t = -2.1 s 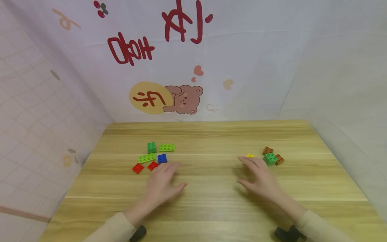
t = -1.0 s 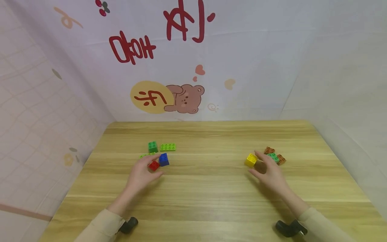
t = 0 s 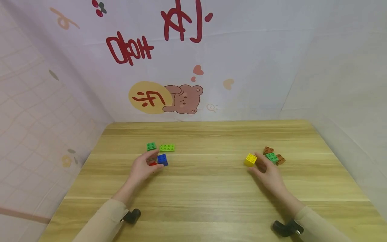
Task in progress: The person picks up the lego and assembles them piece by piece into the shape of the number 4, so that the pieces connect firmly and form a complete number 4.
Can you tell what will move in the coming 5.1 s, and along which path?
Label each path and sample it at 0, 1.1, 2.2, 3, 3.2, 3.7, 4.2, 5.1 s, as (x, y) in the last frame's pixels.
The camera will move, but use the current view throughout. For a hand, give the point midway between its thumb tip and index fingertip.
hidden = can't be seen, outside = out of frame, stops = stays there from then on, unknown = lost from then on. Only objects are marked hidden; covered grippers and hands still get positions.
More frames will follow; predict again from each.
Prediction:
yellow lego brick: (250, 160) (232, 165) (210, 165) (210, 165) (210, 166) (210, 168) stops
blue lego brick: (162, 159) (162, 160) (183, 161) (203, 156) (205, 157) (209, 158) stops
left hand: (160, 158) (163, 159) (184, 161) (205, 155) (208, 156) (211, 156) stops
right hand: (254, 162) (234, 167) (213, 165) stops

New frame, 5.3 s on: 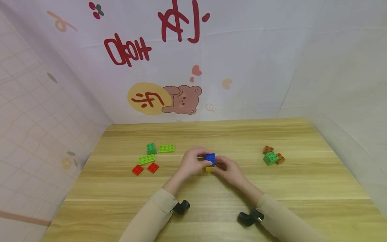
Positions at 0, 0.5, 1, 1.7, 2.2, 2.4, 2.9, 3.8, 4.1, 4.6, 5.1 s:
left hand: (213, 158) (213, 159) (213, 160) (213, 159) (213, 160) (213, 160) (211, 157) (175, 159) (162, 159) (153, 157) (146, 157)

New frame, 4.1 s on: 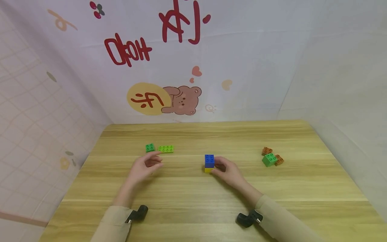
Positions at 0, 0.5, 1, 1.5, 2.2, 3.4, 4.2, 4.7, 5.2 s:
lime green lego plate: (145, 159) (145, 159) (145, 159) (145, 159) (145, 159) (144, 158) (156, 156) (172, 155) (187, 156)
left hand: (162, 159) (152, 157) (145, 157) (146, 159) (147, 160) (145, 158) (158, 157) (174, 157) (190, 157)

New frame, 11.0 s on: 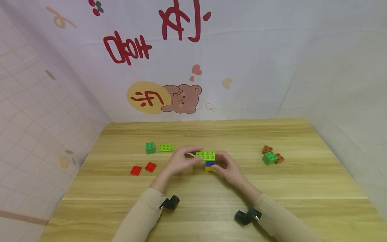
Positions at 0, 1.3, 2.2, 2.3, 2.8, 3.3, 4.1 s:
lime green lego plate: (166, 147) (166, 147) (167, 148) (168, 148) (168, 151) (170, 149) (187, 151)
left hand: (203, 154) (168, 146) (169, 148) (170, 149) (170, 151) (173, 150) (190, 152)

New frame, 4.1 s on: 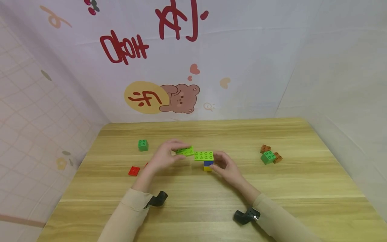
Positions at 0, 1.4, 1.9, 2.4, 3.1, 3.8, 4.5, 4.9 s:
lime green lego plate: (185, 151) (193, 154) stops
left hand: (188, 152) (197, 155) stops

